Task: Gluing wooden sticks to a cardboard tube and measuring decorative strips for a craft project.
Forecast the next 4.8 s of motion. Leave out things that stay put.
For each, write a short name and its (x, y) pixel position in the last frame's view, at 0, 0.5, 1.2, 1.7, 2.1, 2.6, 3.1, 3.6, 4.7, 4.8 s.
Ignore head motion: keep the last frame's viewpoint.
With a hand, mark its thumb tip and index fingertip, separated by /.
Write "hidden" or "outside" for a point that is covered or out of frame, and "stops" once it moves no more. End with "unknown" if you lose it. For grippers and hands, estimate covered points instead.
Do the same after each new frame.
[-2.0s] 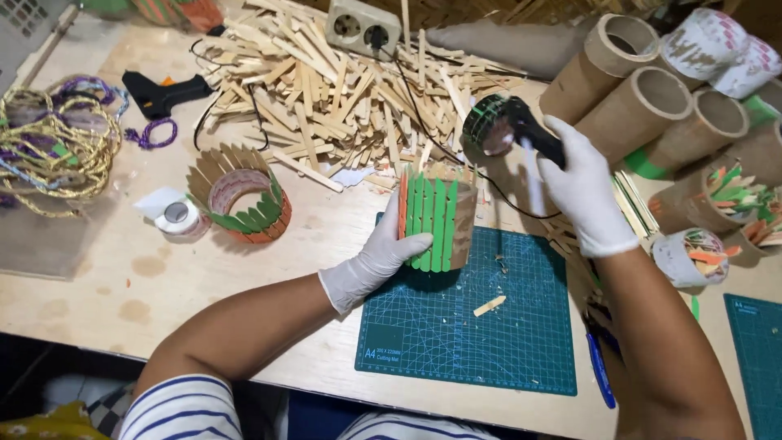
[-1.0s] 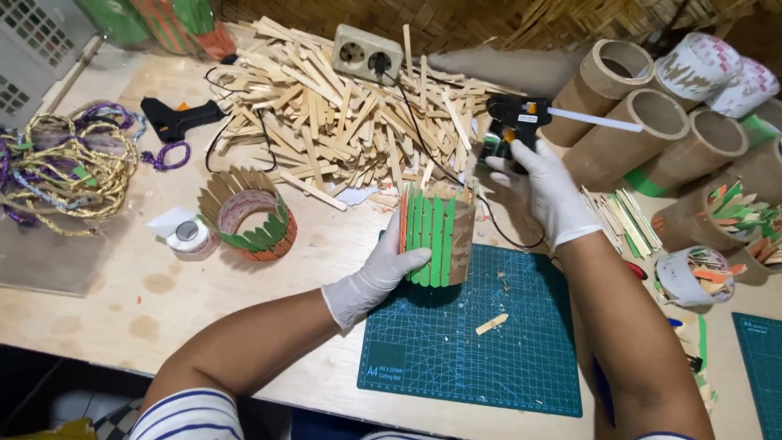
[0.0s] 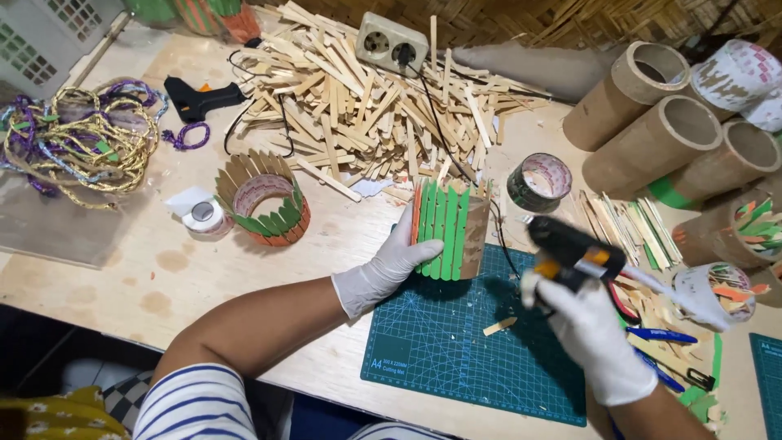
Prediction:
black hot glue gun with glue stick: (574, 251) (527, 288) stops
right hand: (540, 281)/(538, 271) (507, 305)/(498, 284) (511, 309)/(504, 291) (510, 308)/(499, 301) (509, 313)/(501, 314) (511, 309)/(501, 297) (510, 306)/(502, 300) (510, 309)/(503, 316) (510, 308)/(501, 295) (509, 308)/(500, 297)

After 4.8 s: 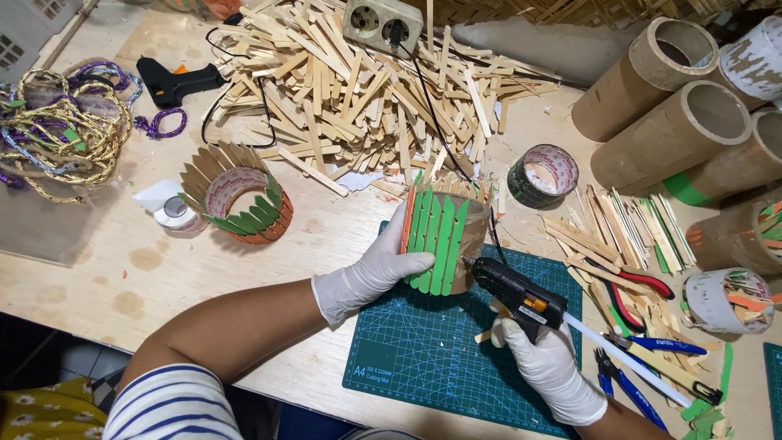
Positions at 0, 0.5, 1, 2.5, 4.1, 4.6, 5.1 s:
cardboard tube with green sticks: (445, 241) (444, 239) (431, 222) (434, 221) (436, 234) (437, 232) (434, 239)
black hot glue gun with glue stick: (520, 296) (520, 294) (533, 262) (563, 165) stops
left hand: (434, 257)/(427, 194) (434, 256)/(430, 198) (425, 230)/(424, 184) (404, 225)/(443, 205) (446, 270)/(440, 226) (439, 263)/(430, 198) (428, 280)/(407, 170)
right hand: (503, 317)/(494, 303) (502, 316)/(491, 301) (538, 296)/(538, 256) outside unknown

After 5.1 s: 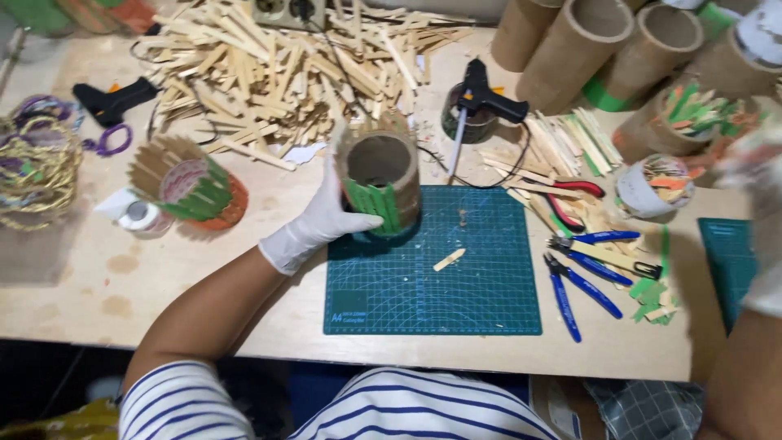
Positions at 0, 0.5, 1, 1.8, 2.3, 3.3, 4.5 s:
orange craft stick: hidden (494, 257) (477, 281) (439, 217) (438, 217) (455, 220) (458, 223)
blue-handled flush cutters: (571, 288) (571, 288) (571, 288) (571, 288) (571, 288) (490, 258) (494, 256)
left hand: (380, 218)/(341, 125) (375, 238)/(341, 134) (462, 298)/(460, 320) (436, 249)/(456, 246) (441, 247)/(457, 235) (445, 256)/(462, 258) (447, 265)/(453, 280)
right hand: (693, 186)/(717, 169) (533, 239)/(523, 230) (495, 279)/(472, 252) (592, 279)/(587, 227) (552, 322)/(568, 277) (506, 264)/(458, 237) (512, 259)/(467, 234)

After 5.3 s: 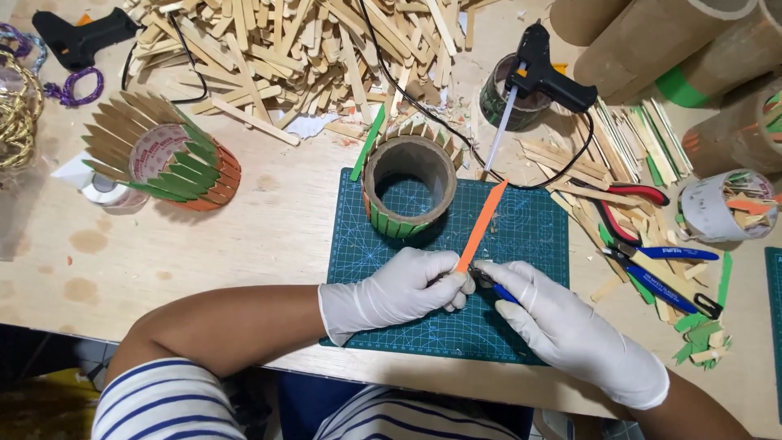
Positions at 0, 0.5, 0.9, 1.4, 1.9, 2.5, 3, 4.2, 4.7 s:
blue-handled flush cutters: (500, 288) (497, 285) (499, 284) (499, 285) (497, 284) (498, 283) (496, 284) (492, 277) (489, 273)
right hand: (503, 308)/(481, 265) (501, 306)/(480, 264) (507, 301)/(484, 262) (504, 298)/(480, 262) (503, 299)/(481, 262) (501, 298)/(478, 262) (499, 297)/(482, 267) (488, 288)/(495, 275) (483, 274)/(490, 274)

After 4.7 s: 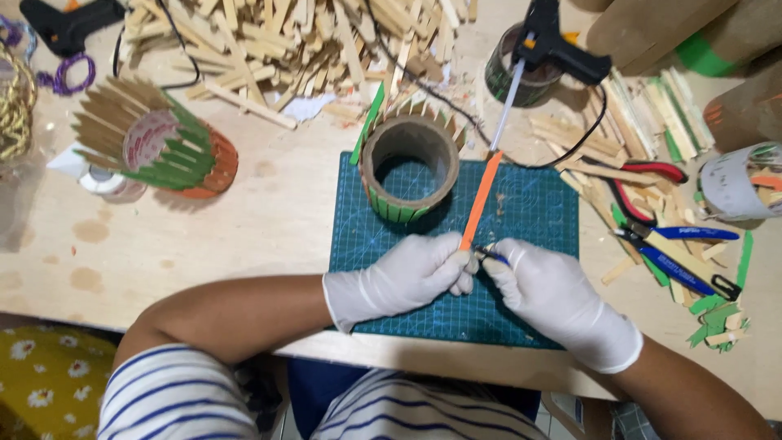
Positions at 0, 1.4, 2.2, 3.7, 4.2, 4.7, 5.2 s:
orange craft stick: (480, 202) (510, 236) (507, 240) (506, 242) (507, 243) (505, 236) (512, 234)
blue-handled flush cutters: (495, 257) (510, 274) (504, 276) (505, 276) (505, 275) (500, 266) (505, 266)
left hand: (468, 252)/(466, 273) (464, 264)/(444, 276) (459, 264)/(440, 276) (458, 261)/(437, 281) (459, 262)/(439, 282) (462, 257)/(447, 281) (465, 255)/(446, 287)
right hand: (488, 259)/(495, 258) (506, 287)/(490, 260) (500, 290)/(487, 263) (505, 289)/(481, 260) (502, 288)/(483, 262) (492, 279)/(496, 260) (498, 277)/(501, 265)

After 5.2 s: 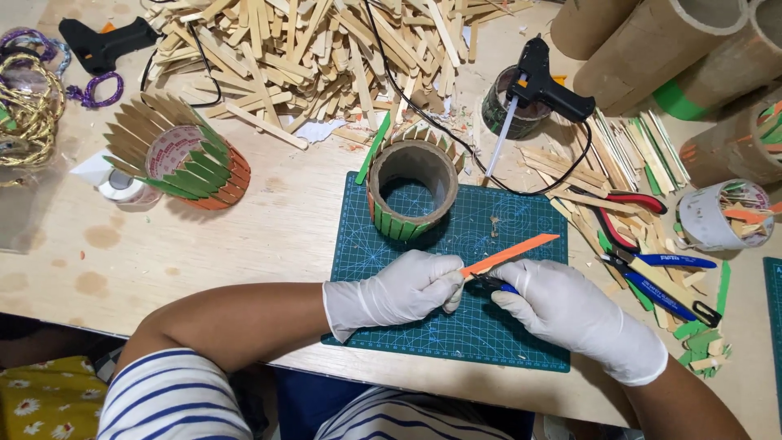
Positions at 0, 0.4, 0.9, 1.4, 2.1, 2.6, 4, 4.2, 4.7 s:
orange craft stick: (508, 253) (510, 250) (500, 254) (476, 265) stops
blue-handled flush cutters: (501, 286) (505, 295) (528, 281) (525, 285) (516, 288) (509, 289) (502, 292) stops
left hand: (464, 271)/(446, 301) (463, 269)/(449, 303) (465, 292)/(464, 310) (470, 282)/(476, 293) (470, 282)/(446, 297) (471, 284)/(451, 299) (469, 286)/(473, 296) stops
right hand: (494, 295)/(497, 285) (495, 303)/(499, 295) (543, 297)/(488, 262) (535, 303)/(488, 273) (508, 293)/(490, 262) (505, 302)/(484, 271) (496, 302)/(482, 276) stops

